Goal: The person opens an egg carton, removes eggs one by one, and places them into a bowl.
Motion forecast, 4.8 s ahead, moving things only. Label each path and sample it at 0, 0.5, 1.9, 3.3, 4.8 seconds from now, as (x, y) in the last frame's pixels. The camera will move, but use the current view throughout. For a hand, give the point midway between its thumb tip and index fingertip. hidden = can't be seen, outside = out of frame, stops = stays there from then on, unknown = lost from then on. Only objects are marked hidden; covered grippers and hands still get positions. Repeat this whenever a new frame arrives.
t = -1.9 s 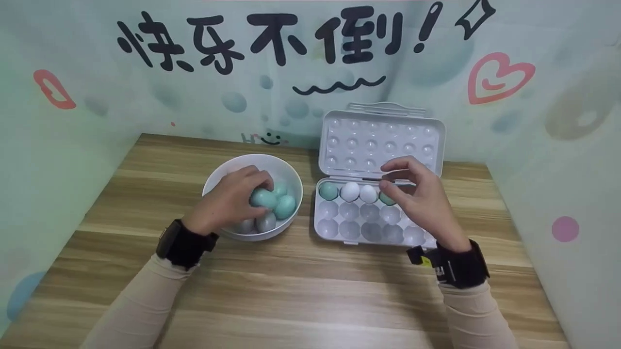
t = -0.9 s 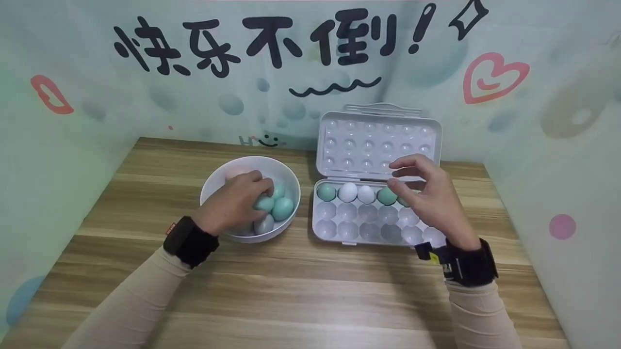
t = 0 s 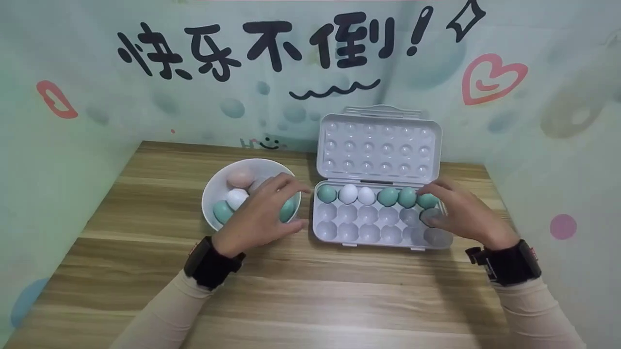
gray egg: (430, 216) (430, 215) (406, 195) (337, 207) (281, 186)
left hand: (307, 199) (324, 202) (332, 193) (339, 203) (283, 179)
right hand: (421, 202) (423, 211) (401, 190) (337, 200) (370, 175)

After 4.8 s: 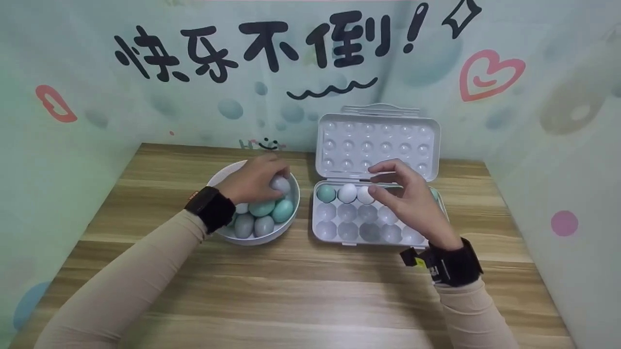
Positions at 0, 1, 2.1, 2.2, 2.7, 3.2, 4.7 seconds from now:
green egg: (327, 193) (327, 193) (323, 193) (324, 193) (323, 193) (327, 186) (318, 206)
left hand: (282, 180) (290, 178) (303, 194) (302, 194) (299, 192) (299, 190) (316, 200)
right hand: (368, 174) (355, 180) (319, 189) (320, 192) (322, 188) (324, 181) (320, 197)

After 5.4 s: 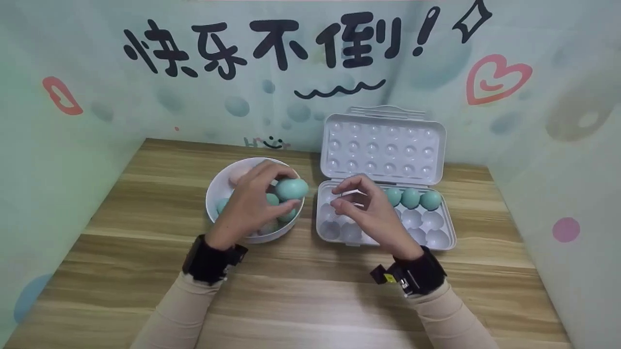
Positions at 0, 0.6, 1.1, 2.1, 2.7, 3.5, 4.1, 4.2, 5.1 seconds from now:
green egg: (291, 189) (234, 176) (222, 183) stops
left hand: (295, 183) (238, 172) (228, 180) (230, 185) (260, 178) (309, 191) (312, 192) (312, 192) (318, 184)
right hand: (334, 189) (351, 179) (362, 178) (358, 179) (350, 182) (343, 193) (343, 193) (343, 191) (344, 181)

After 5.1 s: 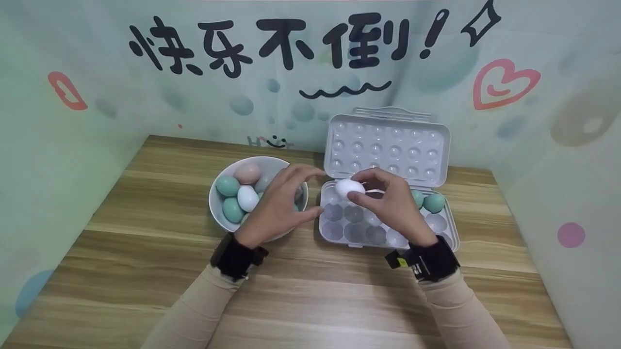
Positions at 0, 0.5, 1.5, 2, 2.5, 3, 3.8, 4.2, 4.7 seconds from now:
white egg: (349, 189) (338, 196) (314, 194) (271, 176) (261, 182) stops
left hand: (322, 185) (327, 189) (315, 188) (274, 172) (263, 177) (263, 179) (289, 179) (307, 191) (326, 200)
right hand: (348, 182) (339, 187) (340, 187) (364, 173) (374, 170) (375, 170) (367, 178) (363, 189) (365, 196)

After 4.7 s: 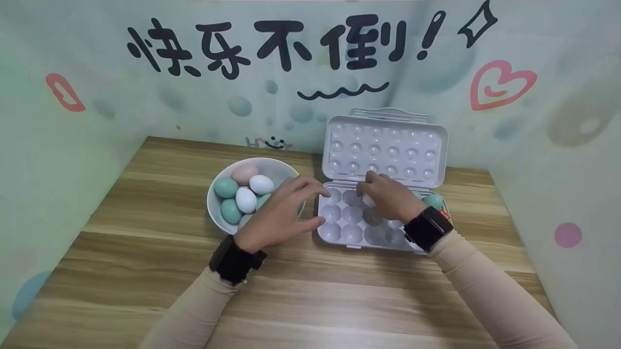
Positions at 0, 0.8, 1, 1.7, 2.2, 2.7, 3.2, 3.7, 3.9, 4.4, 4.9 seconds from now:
white egg: (369, 199) (368, 197) (368, 193) (347, 198) (336, 207) (333, 211) (296, 199) (261, 222) (256, 225) (250, 224) (254, 230)
left hand: (324, 201) (325, 200) (325, 198) (327, 194) (333, 202) (333, 203) (296, 192) (260, 214) (256, 217) (251, 217) (258, 212)
right hand: (363, 197) (363, 198) (364, 189) (346, 191) (337, 199) (335, 200) (355, 188) (373, 179) (375, 177) (379, 175) (395, 168)

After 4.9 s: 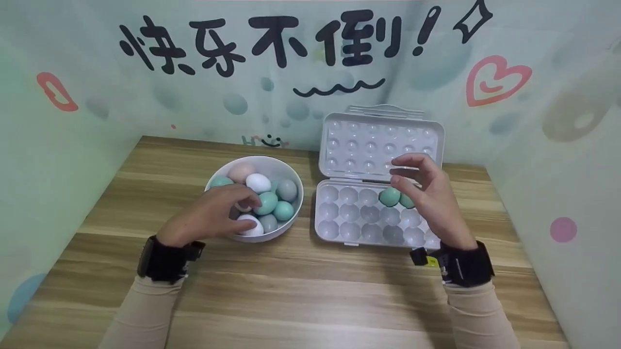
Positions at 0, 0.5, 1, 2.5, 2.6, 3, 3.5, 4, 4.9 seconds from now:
green egg: (389, 197) (389, 197) (389, 197) (379, 188) (373, 189) (355, 193) (342, 202) (338, 206) (295, 191)
left hand: (254, 210) (285, 191) (319, 192) (327, 190) (328, 190) (329, 188) (334, 195) (339, 201) (297, 184)
right hand: (392, 164) (392, 160) (381, 180) (374, 183) (369, 183) (353, 185) (343, 193) (339, 197) (356, 186)

